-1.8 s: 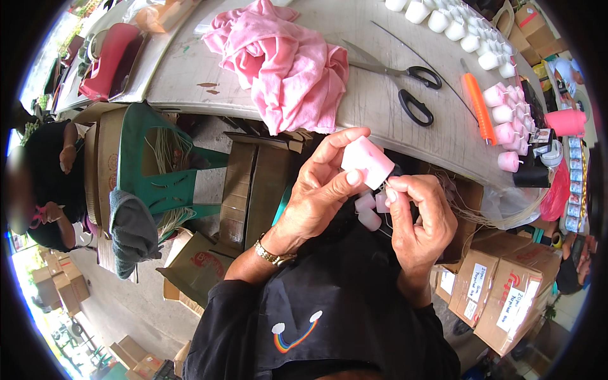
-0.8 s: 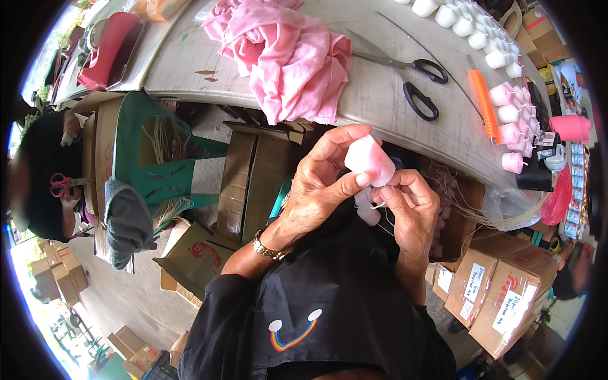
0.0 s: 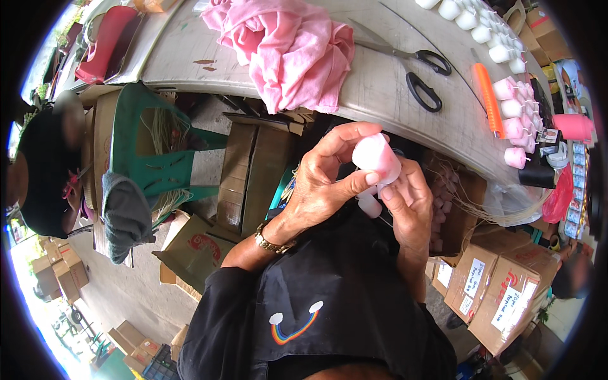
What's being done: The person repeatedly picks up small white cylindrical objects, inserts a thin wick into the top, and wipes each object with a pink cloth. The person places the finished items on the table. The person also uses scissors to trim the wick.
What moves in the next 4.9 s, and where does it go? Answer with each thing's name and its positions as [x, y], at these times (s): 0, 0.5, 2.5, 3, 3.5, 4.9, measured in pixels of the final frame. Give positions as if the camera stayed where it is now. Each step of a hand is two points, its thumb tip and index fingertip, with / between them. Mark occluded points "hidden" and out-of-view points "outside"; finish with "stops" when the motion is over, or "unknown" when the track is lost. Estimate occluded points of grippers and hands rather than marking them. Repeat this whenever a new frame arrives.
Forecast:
pink cloth: [287, 50] [287, 50] [287, 50] [287, 50] [287, 50] [288, 32]
small pink candle: [376, 160] [380, 165] [434, 233] [416, 222] [394, 250] [332, 219]
long white wick string: [385, 217] [383, 217] hidden [449, 216] [438, 256] [389, 226]
strung pink candles: [370, 203] [370, 203] [399, 225] [389, 201] [405, 215] [329, 179]
left hand: [382, 180]/[375, 127] [384, 189]/[382, 135] [374, 241]/[389, 225] [412, 221]/[434, 194] [420, 265]/[414, 266] [306, 87]/[289, 52]
right hand: [384, 181]/[382, 166] [388, 182]/[383, 181] unknown

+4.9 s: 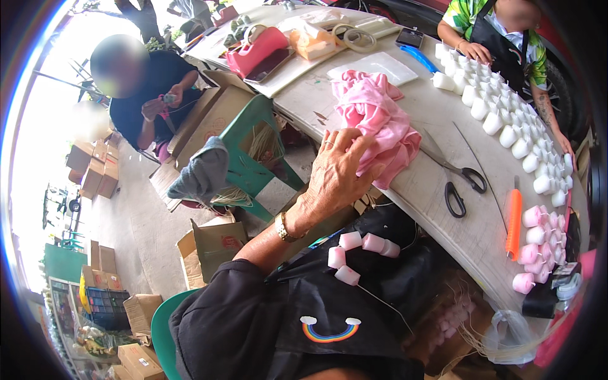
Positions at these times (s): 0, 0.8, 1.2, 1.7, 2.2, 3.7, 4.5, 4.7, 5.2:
pink cloth: [380, 123] [384, 139] [385, 79] [391, 175] [356, 206] [373, 234] [363, 195] [393, 194] [385, 148]
small pink candle: hidden hidden [457, 305] [448, 261] [390, 190] hidden [382, 195] [426, 209] [434, 230]
left hand: [375, 166]/[373, 137] [372, 93]/[361, 97] [265, 8]/[293, 2] [364, 150]/[379, 147] [362, 186]/[372, 180] [382, 233]/[383, 218] [391, 178]/[394, 175] [404, 178]/[425, 163] [400, 111]/[410, 98]
right hand: [442, 312]/[450, 309] [444, 313]/[445, 318] [450, 302]/[450, 305] [435, 267]/[460, 250] [341, 265]/[359, 227] [357, 240]/[394, 224] [363, 214]/[388, 173] [418, 229]/[448, 189] [430, 239]/[453, 215]

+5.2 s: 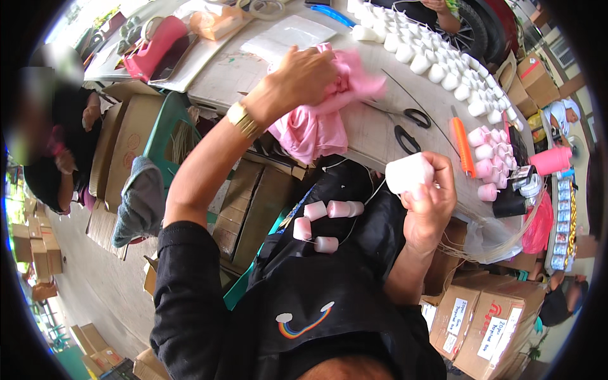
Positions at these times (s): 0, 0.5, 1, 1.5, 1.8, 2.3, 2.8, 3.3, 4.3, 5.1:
black-handled scissors: [397, 118] [397, 118] [397, 118] [397, 118] [397, 118] [397, 118] [397, 152] [426, 186] [432, 178] [442, 153]
small pink candle: [409, 175] [354, 174] [348, 175] [345, 173] [337, 186] [345, 199] [338, 197] [341, 197] [345, 197] [340, 200]
long white wick string: [356, 220] [356, 220] [368, 181] [368, 181] [363, 180] [369, 179] [352, 171] [366, 176] [372, 194] [369, 198]
left hand: [333, 69]/[341, 55] [339, 164]/[357, 154] [324, 156]/[353, 156] [331, 164]/[348, 154] [333, 171]/[353, 167] [358, 186]/[362, 192] [349, 172]/[352, 178] [359, 179]/[361, 182] [365, 193]/[367, 191] [351, 181]/[356, 187]
right hand: [412, 184]/[420, 156] [380, 170]/[372, 157] [365, 185]/[369, 180] [363, 185]/[367, 179] [360, 180]/[367, 177] [406, 137]/[406, 134] [414, 177]/[420, 160] [425, 211]/[433, 189] [420, 211]/[438, 184] [374, 199]/[378, 192]

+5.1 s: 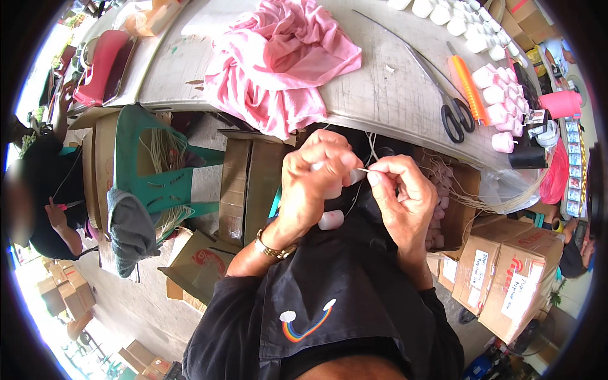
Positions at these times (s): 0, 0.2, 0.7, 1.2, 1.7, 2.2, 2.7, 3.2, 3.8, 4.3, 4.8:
small pink candle: [330, 180] [340, 161] [348, 156] [343, 154] [343, 157] [352, 161] [360, 166] hidden hidden hidden hidden
long white wick string: [366, 170] [365, 176] [361, 169] [356, 171] [359, 179] [350, 199] [337, 145] hidden hidden [404, 150] [385, 151]
left hand: [338, 155]/[348, 160] [320, 136]/[345, 132] [321, 139]/[338, 125] [329, 159]/[337, 127] [341, 166]/[336, 121] [354, 169]/[338, 119] [349, 159]/[364, 138] [418, 282]/[450, 262] [390, 216]/[400, 209] [372, 186]/[377, 190] [386, 174]/[394, 182]
right hand: [372, 171]/[375, 163] [373, 176]/[378, 173] [367, 169]/[369, 168] [362, 175]/[364, 162] [362, 174]/[373, 157] [369, 172]/[376, 165] [370, 177]/[384, 165] [393, 73]/[393, 63] [393, 145]/[399, 134] [502, 215]/[498, 208] [419, 202]/[419, 204]

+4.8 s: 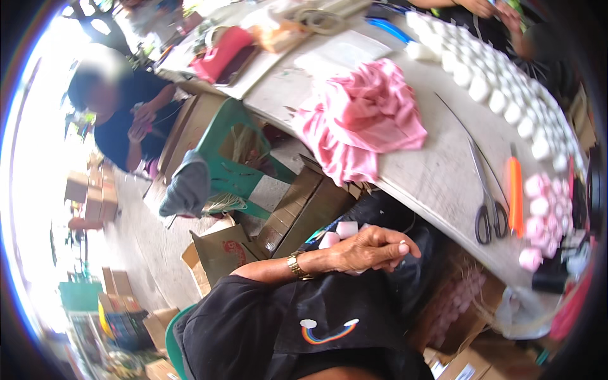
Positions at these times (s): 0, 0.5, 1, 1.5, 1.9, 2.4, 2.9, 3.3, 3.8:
pink cloth: [359, 119] [359, 119] [359, 119] [359, 119] [352, 118] [353, 151] [354, 158] [348, 178] [342, 216]
small pink candle: hidden hidden hidden [392, 224] [371, 161] [378, 199] [368, 199] [347, 190] hidden
long white wick string: [415, 229] [399, 223] [377, 212] [372, 196] [362, 189] hidden hidden hidden hidden
left hand: [406, 248]/[412, 259] [397, 232]/[407, 247] [358, 200]/[382, 220] [352, 201]/[372, 204] [339, 183]/[356, 180] [335, 182]/[360, 169] [345, 200]/[381, 185] [318, 177]/[363, 182] [333, 191]/[360, 192]
right hand: [442, 299]/[441, 301] [441, 309]/[442, 311] [443, 321]/[449, 321] [397, 236]/[396, 202] [373, 177]/[374, 149] [375, 219]/[377, 184] [363, 213]/[358, 175] [369, 159]/[370, 135] [316, 220]/[331, 206]

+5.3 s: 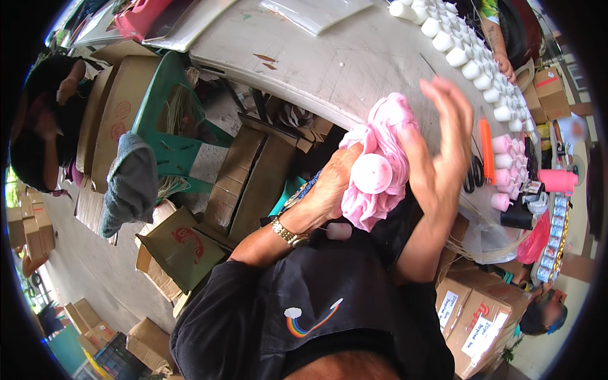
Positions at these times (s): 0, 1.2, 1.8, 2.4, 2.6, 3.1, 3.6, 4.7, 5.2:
pink cloth: [382, 152] [402, 193] [443, 202] stops
small pink candle: [371, 173] [410, 85] [410, 85] [410, 85] [410, 85] [410, 85] [422, 142] [393, 165] [387, 167]
long white wick string: hidden hidden [393, 200] [402, 211] [405, 215] [412, 225] [433, 179] [403, 186] [396, 190]
left hand: [350, 139]/[369, 144] [394, 213]/[399, 203] [398, 181]/[396, 137] [405, 251]/[415, 160] [404, 253]/[415, 160] [406, 161]/[417, 110] [409, 125]/[421, 114] [378, 158]/[384, 137] [375, 171]/[373, 132]
right hand: [397, 127]/[422, 91] [424, 200]/[427, 197] [397, 205]/[406, 196] [381, 211]/[392, 200] [381, 212]/[392, 203] [436, 212]/[434, 207] [435, 188]/[441, 186] [409, 195]/[413, 192] [399, 197]/[401, 184]

